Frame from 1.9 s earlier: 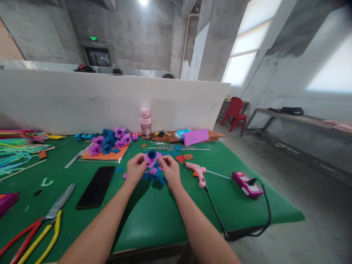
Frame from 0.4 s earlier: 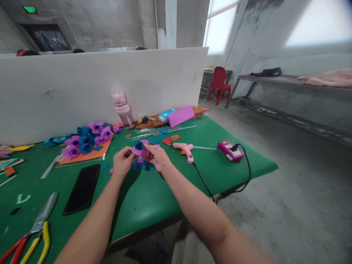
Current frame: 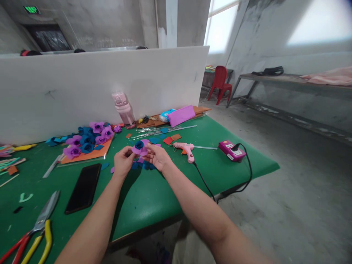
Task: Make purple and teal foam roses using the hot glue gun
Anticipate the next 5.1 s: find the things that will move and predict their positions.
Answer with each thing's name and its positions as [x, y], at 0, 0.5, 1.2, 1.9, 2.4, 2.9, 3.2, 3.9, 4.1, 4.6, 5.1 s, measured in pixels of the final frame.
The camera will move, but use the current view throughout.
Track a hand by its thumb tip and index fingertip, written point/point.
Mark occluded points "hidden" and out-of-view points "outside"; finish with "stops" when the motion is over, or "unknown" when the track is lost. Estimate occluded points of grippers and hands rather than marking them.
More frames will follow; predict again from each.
purple and teal foam rose on a wire stem: [140, 147] [140, 147] [137, 147] [137, 148] [139, 149] [134, 144] [134, 143] [139, 145] [139, 146] [126, 148] [126, 144]
right hand: [147, 144]/[146, 147] [145, 145]/[144, 148] [150, 140]/[148, 145] [144, 144]/[144, 151] [143, 146]/[142, 147] [154, 139]/[152, 140] [142, 148]/[142, 146] [140, 150]/[144, 154] [141, 150]/[143, 153] [141, 149]/[141, 146] [141, 146]/[133, 142]

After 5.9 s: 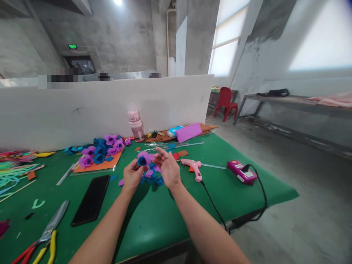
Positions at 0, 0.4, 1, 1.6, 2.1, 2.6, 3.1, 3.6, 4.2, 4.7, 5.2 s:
purple and teal foam rose on a wire stem: [143, 160] [149, 165] [152, 167] [147, 163] [146, 162] [145, 160] [136, 157] [143, 158] [146, 159] stops
right hand: [169, 152]/[157, 149] [160, 154]/[153, 157] [154, 160]/[156, 165] [160, 154]/[153, 159] [157, 157]/[150, 159] [164, 154]/[153, 154] [150, 165]/[148, 160] [152, 161]/[151, 163] [151, 162]/[152, 167] [157, 158]/[154, 164] [152, 161]/[153, 165]

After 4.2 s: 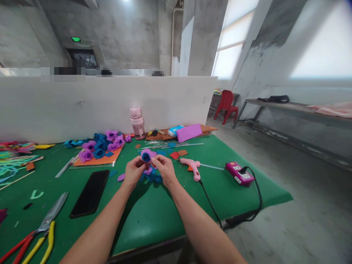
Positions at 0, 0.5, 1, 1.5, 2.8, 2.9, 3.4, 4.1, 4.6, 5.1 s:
left hand: [151, 163]/[149, 163] [150, 163]/[147, 163] [150, 164]/[148, 163] [149, 164]/[146, 164] [150, 163]/[146, 166] [149, 163]/[146, 166] [146, 167]/[143, 170] stops
right hand: [152, 158]/[152, 164] [157, 155]/[154, 161] [153, 158]/[153, 162] [153, 158]/[154, 163] [164, 151]/[163, 149] [164, 151]/[162, 151] [155, 160]/[153, 156] [156, 159]/[154, 159] stops

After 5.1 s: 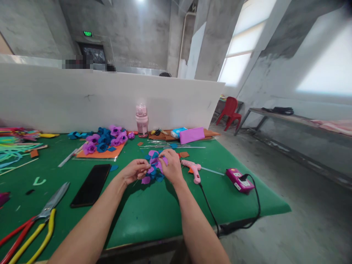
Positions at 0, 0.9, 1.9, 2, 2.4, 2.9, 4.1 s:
purple and teal foam rose on a wire stem: [154, 158] [144, 151] [152, 157] [152, 158] [150, 158] [145, 156] [137, 143]
purple foam petal: hidden hidden hidden hidden hidden [153, 154] [160, 165]
left hand: [151, 166]/[147, 169] [151, 159]/[148, 159] [152, 162]/[152, 161] [153, 162]/[152, 161] [153, 163]/[152, 160] [150, 159]/[150, 159] [140, 152]/[140, 154]
right hand: [161, 159]/[158, 158] [156, 159]/[155, 156] [152, 162]/[152, 158] [152, 163]/[152, 157] [152, 163]/[152, 156] [161, 158]/[158, 156] [165, 163]/[165, 162]

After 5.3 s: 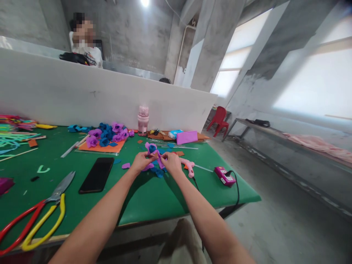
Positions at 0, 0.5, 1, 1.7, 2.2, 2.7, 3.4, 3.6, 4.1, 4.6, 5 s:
purple and teal foam rose on a wire stem: [151, 149] [149, 146] [139, 141] [130, 139] [151, 150] [152, 156] [143, 162] stops
pink hot glue gun: [189, 165] [189, 165] [189, 165] [189, 165] [189, 165] [188, 165] [179, 176] [174, 175] [171, 176] stops
purple foam petal: [160, 161] [157, 161] [150, 162] [145, 162] [157, 176] [157, 176] [156, 179] stops
left hand: [157, 158]/[156, 158] [157, 159]/[156, 158] [152, 155]/[149, 154] [145, 149]/[143, 148] [157, 169]/[156, 167] [159, 174]/[153, 172] [156, 176]/[153, 174] stops
right hand: [162, 158]/[161, 158] [159, 158]/[157, 157] [157, 176]/[159, 178] [155, 159]/[154, 160] [198, 165]/[195, 162] [189, 169]/[190, 171] [180, 181]/[177, 182] [175, 180]/[173, 183] [172, 182]/[172, 188] stops

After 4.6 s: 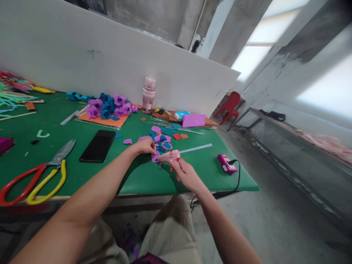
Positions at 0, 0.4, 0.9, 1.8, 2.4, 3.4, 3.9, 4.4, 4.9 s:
purple and teal foam rose on a wire stem: [145, 139] [145, 139] [153, 133] [143, 121] [146, 122] [148, 123] [146, 122] [147, 123] [149, 124]
pink hot glue gun: [172, 157] [173, 157] [184, 157] [190, 147] [199, 154] stops
purple foam petal: [155, 157] [155, 157] [153, 154] [149, 151] stops
purple foam petal: [165, 139] [165, 139] [165, 139] [165, 139] [160, 136] [164, 132] [165, 134] [155, 135] [158, 134]
left hand: [156, 154]/[153, 153] [156, 154]/[153, 153] [153, 151]/[151, 149] [144, 133]/[144, 134] [146, 134]/[146, 135] [148, 135]/[147, 135] [145, 133]/[145, 134] [146, 134]/[146, 135] [147, 135]/[147, 135]
right hand: [172, 162]/[172, 168] [174, 162]/[173, 168] [185, 161]/[180, 163] [189, 143]/[188, 146] [168, 138]/[168, 137] [167, 136]/[167, 136] [170, 135]/[168, 137] [159, 137]/[159, 138] [164, 135]/[163, 136]

